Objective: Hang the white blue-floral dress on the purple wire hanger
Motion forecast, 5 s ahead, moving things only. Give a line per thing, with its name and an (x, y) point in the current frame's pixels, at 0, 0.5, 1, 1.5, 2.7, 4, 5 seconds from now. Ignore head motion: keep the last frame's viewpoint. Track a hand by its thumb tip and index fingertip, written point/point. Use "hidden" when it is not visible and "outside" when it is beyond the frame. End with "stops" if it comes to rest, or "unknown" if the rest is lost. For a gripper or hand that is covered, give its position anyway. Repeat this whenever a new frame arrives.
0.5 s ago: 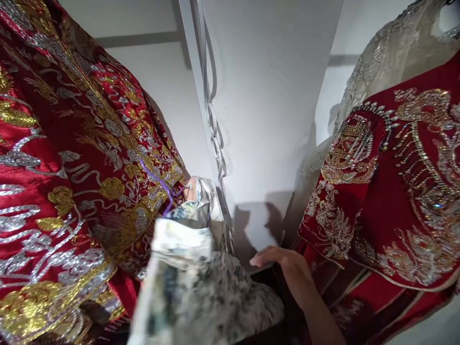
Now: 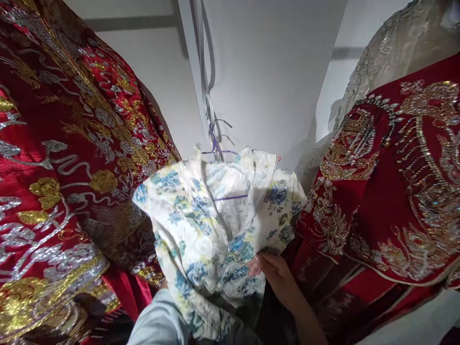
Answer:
white blue-floral dress: (216, 235) (209, 236) (206, 231) (227, 220) (218, 217) (250, 253) (228, 210)
right hand: (256, 257)/(246, 274) (236, 251)/(233, 265) (230, 254)/(231, 266) (222, 230)/(223, 239) (225, 219)/(229, 227) (275, 197)/(274, 174) (249, 172)/(247, 172)

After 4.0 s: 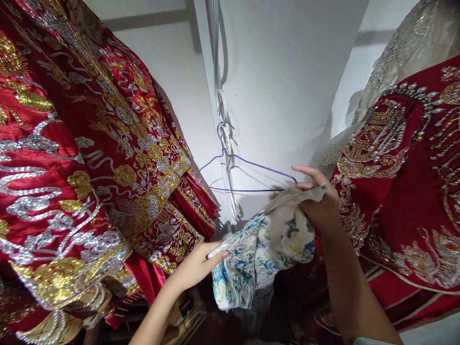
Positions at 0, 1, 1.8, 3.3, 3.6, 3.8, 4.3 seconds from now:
white blue-floral dress: (262, 247) (239, 205) (247, 216) hidden (236, 224) (230, 231) (219, 217)
purple wire hanger: (234, 168) (234, 168) (228, 158) hidden (238, 146) (230, 165) (232, 159)
left hand: (229, 254)/(220, 266) (183, 192)/(188, 192) (195, 173)/(193, 161) unknown
right hand: (289, 193)/(289, 170) (262, 167)/(259, 168) (276, 171)/(269, 172) unknown

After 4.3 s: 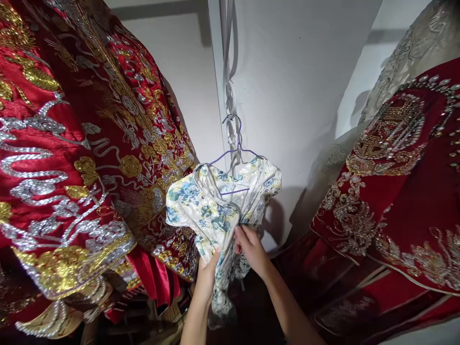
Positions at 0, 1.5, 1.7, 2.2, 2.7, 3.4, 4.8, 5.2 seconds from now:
white blue-floral dress: (223, 213) (230, 206) (232, 205) (240, 206) (237, 205) (244, 214) (243, 209) (251, 233)
left hand: (218, 244)/(212, 235) (252, 235)/(255, 243) (251, 233)/(254, 240) (249, 240)/(251, 248) (248, 237)/(248, 246) (246, 166)/(248, 164) unknown
right hand: (236, 227)/(235, 240) (252, 225)/(255, 237) (252, 228)/(255, 236) (250, 232)/(250, 243) (248, 180)/(250, 187) (250, 167)/(251, 175) (252, 218)/(261, 226) (252, 229)/(254, 240)

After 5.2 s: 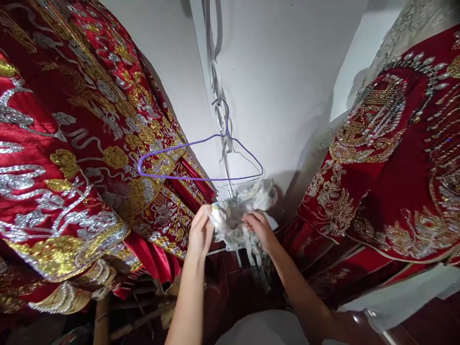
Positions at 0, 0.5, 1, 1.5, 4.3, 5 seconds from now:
white blue-floral dress: (241, 218) (244, 256) (229, 225) (229, 210) (213, 205) (231, 185)
left hand: (209, 211)/(212, 214) (236, 243)/(238, 231) (189, 212)/(185, 219) (192, 169)/(198, 159) (213, 230)/(213, 223) (231, 224)/(235, 227)
right hand: (242, 215)/(244, 225) (240, 229)/(235, 225) (252, 172)/(256, 175) (244, 182)/(250, 188) (234, 217)/(238, 231) (227, 209)/(226, 217)

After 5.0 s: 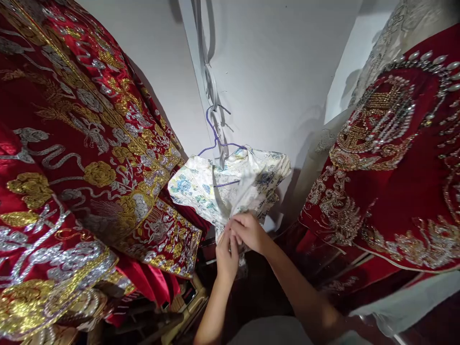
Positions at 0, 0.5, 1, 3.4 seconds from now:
white blue-floral dress: (230, 194) (222, 200) (219, 203) (235, 231)
left hand: (233, 236)/(237, 239) (229, 214)/(230, 211) (200, 163)/(203, 168) (190, 235)/(184, 246)
right hand: (228, 222)/(227, 231) (223, 169)/(218, 178) (226, 184)/(227, 196) (245, 178)/(252, 184)

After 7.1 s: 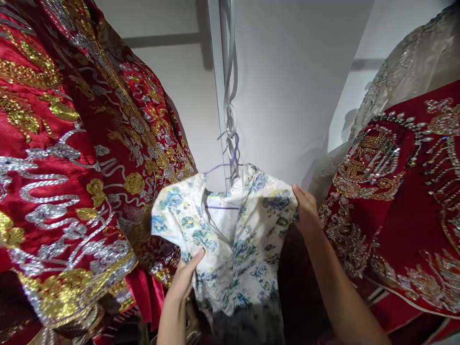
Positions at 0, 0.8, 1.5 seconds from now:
white blue-floral dress: (231, 244) (224, 228) (242, 216)
purple wire hanger: (231, 174) (243, 170) (243, 170)
left hand: (205, 249)/(199, 237) (221, 251)/(212, 241) (245, 257)/(246, 265)
right hand: (294, 185)/(290, 191) (247, 247)/(252, 268) (242, 212)/(239, 227)

